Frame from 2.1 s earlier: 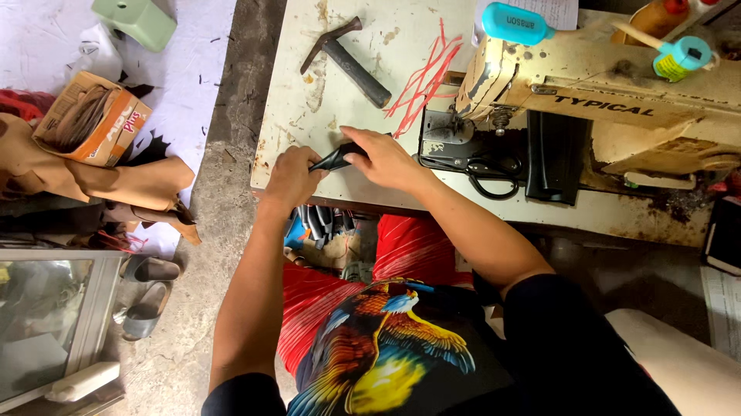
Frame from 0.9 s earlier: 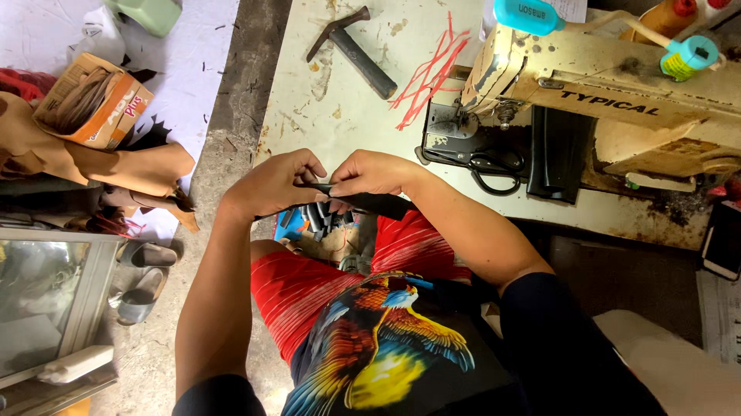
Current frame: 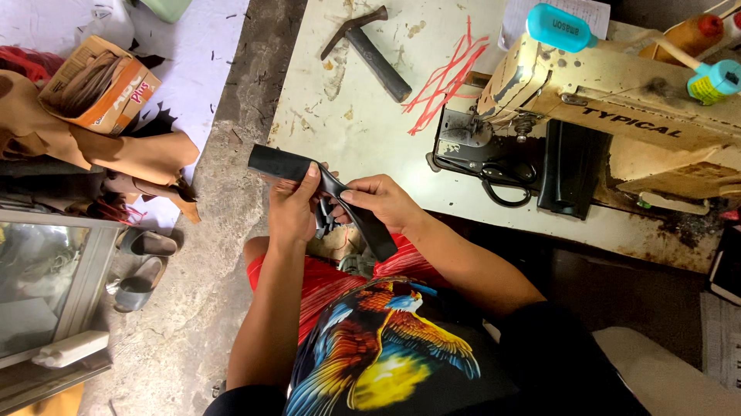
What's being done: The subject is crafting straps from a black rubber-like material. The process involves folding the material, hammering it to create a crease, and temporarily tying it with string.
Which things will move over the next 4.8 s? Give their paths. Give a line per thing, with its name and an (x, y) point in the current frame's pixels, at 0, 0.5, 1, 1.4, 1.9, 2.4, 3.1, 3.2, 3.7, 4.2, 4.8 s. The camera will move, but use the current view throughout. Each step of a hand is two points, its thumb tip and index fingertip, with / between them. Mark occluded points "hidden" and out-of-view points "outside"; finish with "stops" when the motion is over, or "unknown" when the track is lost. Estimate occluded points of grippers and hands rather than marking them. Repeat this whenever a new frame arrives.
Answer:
black rubber strap: (330, 184) (343, 207) (326, 204) (332, 207) (336, 203) (337, 194) (335, 207) (334, 204) (326, 175) (315, 187) (335, 195)
left hand: (313, 168)/(320, 165) (343, 214)/(351, 192) (335, 218)/(321, 204) (332, 218)/(330, 205) (334, 214)/(333, 207) (319, 206)/(319, 204) (336, 217)/(334, 208) (333, 206)/(329, 199) (321, 170)/(331, 181) (304, 177)/(317, 177) (333, 204)/(331, 206)
right hand: (339, 198)/(334, 200) (350, 206)/(348, 215) (338, 203)/(335, 170) (346, 201)/(341, 199) (347, 198)/(346, 204) (370, 193)/(366, 193) (340, 210)/(342, 207) (340, 203)/(343, 202) (331, 191)/(325, 177) (340, 211)/(337, 209) (344, 190)/(337, 182)

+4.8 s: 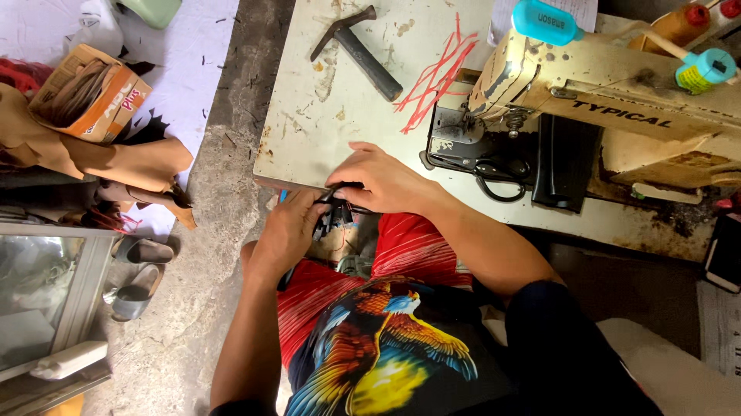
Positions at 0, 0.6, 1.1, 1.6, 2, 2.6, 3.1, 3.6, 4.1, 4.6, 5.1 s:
black rubber strap: (328, 195) (329, 202) (327, 208) (334, 220) (333, 226) (274, 241) (271, 233) (270, 233) (269, 220) (294, 184) (300, 189)
single red string: hidden hidden hidden hidden hidden hidden (356, 146) (362, 137) (397, 12) (291, 188) (291, 192)
bunch of red strings: (438, 75) (438, 75) (438, 75) (438, 75) (438, 75) (438, 70) (398, 88) stops
left hand: (326, 204)/(323, 206) (331, 207)/(329, 207) (325, 217)/(327, 217) (338, 228)/(336, 224) (332, 239)/(331, 239) (272, 251)/(277, 250) (270, 241)/(276, 241) (268, 240)/(275, 240) (269, 224)/(275, 226) (293, 184)/(297, 188) (302, 194)/(303, 188)
right hand: (336, 190)/(329, 183) (334, 203)/(335, 208) (338, 201)/(336, 211) (341, 216)/(338, 221) (344, 213)/(344, 211) (430, 100)/(417, 89) (364, 141)/(354, 132) (369, 130)/(367, 119) (390, 15)/(391, 15) (301, 193)/(301, 191) (304, 192)/(316, 190)

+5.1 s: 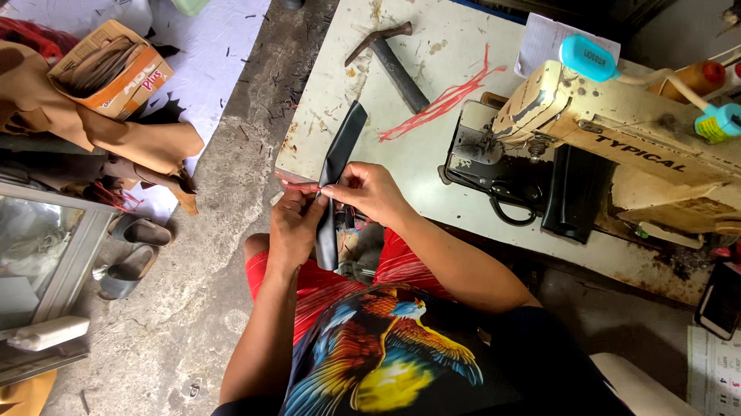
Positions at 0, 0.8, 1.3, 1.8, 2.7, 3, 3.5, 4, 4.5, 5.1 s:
black rubber strap: (325, 188) (303, 187) (341, 223) (342, 227) (348, 230) (343, 204) (346, 185) (348, 182) (349, 179) (348, 186)
single red string: (317, 190) (311, 190) (340, 224) (342, 225) (345, 228) (337, 196) (342, 177) (346, 173) (347, 168) (348, 183)
left hand: (328, 193)/(329, 187) (292, 174)/(300, 190) (331, 209)/(331, 217) (341, 215)/(341, 218) (344, 216)/(343, 218) (340, 198)/(338, 194) (335, 173)/(335, 174) (343, 177)/(342, 178) (348, 174)/(344, 174) (343, 187)/(341, 182)
right hand: (329, 191)/(340, 191) (349, 191)/(349, 195) (346, 186)/(351, 191) (323, 205)/(330, 205) (351, 205)/(356, 203) (345, 193)/(350, 193) (354, 183)/(354, 183) (352, 168)/(355, 169) (353, 167)/(350, 164) (355, 187)/(361, 184)

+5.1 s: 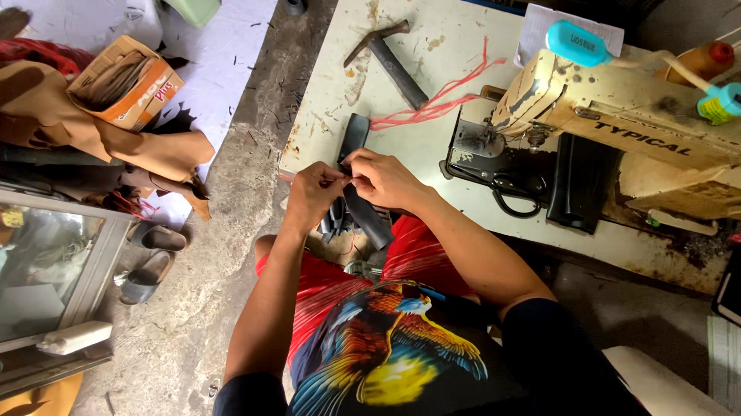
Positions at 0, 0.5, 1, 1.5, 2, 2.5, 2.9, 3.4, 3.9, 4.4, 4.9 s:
black rubber strap: (348, 183) (343, 180) (345, 180) (332, 184) (326, 171) (327, 167) (338, 154) (354, 150) (337, 157) (333, 160) (328, 162)
single red string: (348, 179) (342, 184) (341, 177) (333, 181) (329, 166) (327, 163) hidden hidden hidden (333, 158) hidden
left hand: (344, 183)/(342, 179) (332, 180)/(332, 184) (336, 178)/(336, 183) (317, 177)/(311, 179) (318, 158)/(321, 156) (319, 157)/(317, 163) (329, 159)/(329, 160) (329, 162)/(330, 177) (327, 161)/(327, 161) (320, 159)/(325, 160) (317, 159)/(322, 163)
right hand: (355, 183)/(362, 180) (349, 168)/(342, 162) (347, 170)/(346, 168) (351, 182)/(351, 182) (344, 177)/(343, 176) (333, 183)/(337, 177) (332, 172)/(337, 169) (331, 151)/(342, 165) (339, 159)/(334, 151) (335, 157)/(333, 152) (332, 158)/(336, 161)

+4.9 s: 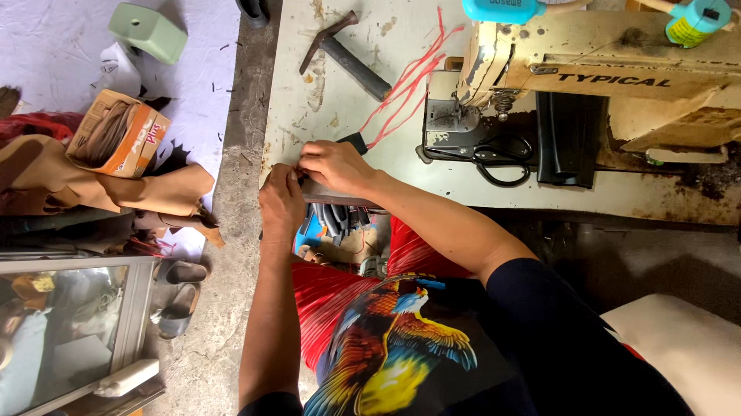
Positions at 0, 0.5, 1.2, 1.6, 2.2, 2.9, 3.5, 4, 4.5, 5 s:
black rubber strap: (301, 173) (304, 175) (306, 178) (305, 175) (298, 175) (294, 181) (284, 203) (305, 217) (315, 224) (297, 210)
single red string: hidden hidden hidden hidden hidden (300, 175) (284, 203) (306, 216) (316, 224) (299, 209)
left hand: (289, 174)/(295, 176) (292, 174)/(296, 178) (293, 178)/(293, 177) (296, 176)/(298, 171) (294, 173)/(295, 171) (301, 191)/(278, 177) (279, 213)/(289, 210) (306, 225)/(309, 221) (317, 238)/(318, 239) (295, 223)/(301, 213)
right hand: (304, 169)/(309, 171) (306, 174)/(312, 176) (312, 176)/(314, 175) (313, 169)/(310, 168) (303, 174)/(301, 169) (317, 150)/(319, 134) (312, 185)/(297, 150) (324, 205)/(316, 209) (328, 218)/(340, 227) (318, 195)/(313, 204)

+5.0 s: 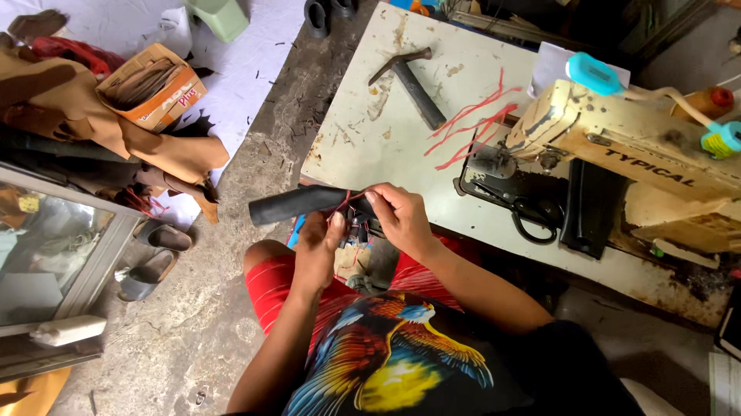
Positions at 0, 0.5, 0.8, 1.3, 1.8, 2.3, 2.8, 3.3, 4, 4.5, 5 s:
black rubber strap: (346, 200) (331, 206) (338, 206) (339, 210) (340, 216) (343, 213) (346, 207) (357, 152) (355, 159) (358, 163) (361, 160)
single red string: (347, 200) (332, 205) (340, 203) hidden hidden hidden (346, 207) (358, 152) (356, 159) (363, 166) (363, 170)
hammer with dark handle: (412, 87) (412, 87) (412, 87) (412, 87) (412, 87) (412, 87) (412, 87) (412, 87) (407, 83) (379, 138) (369, 136)
left hand: (342, 211)/(343, 205) (325, 201)/(324, 194) (335, 209)/(335, 201) (331, 223)/(334, 217) (335, 220)/(337, 223) (339, 217)/(336, 219) (347, 208)/(341, 209) (348, 143)/(365, 131) (366, 167)/(351, 145) (367, 176)/(360, 155) (363, 170)/(359, 158)
right hand: (371, 192)/(363, 198) (349, 206)/(343, 208) (351, 228)/(339, 221) (349, 204)/(343, 189) (349, 211)/(342, 209) (351, 212)/(348, 212) (364, 198)/(363, 203) (364, 211)/(364, 181) (408, 98)/(420, 86) (390, 158)/(392, 148) (375, 157)/(380, 145)

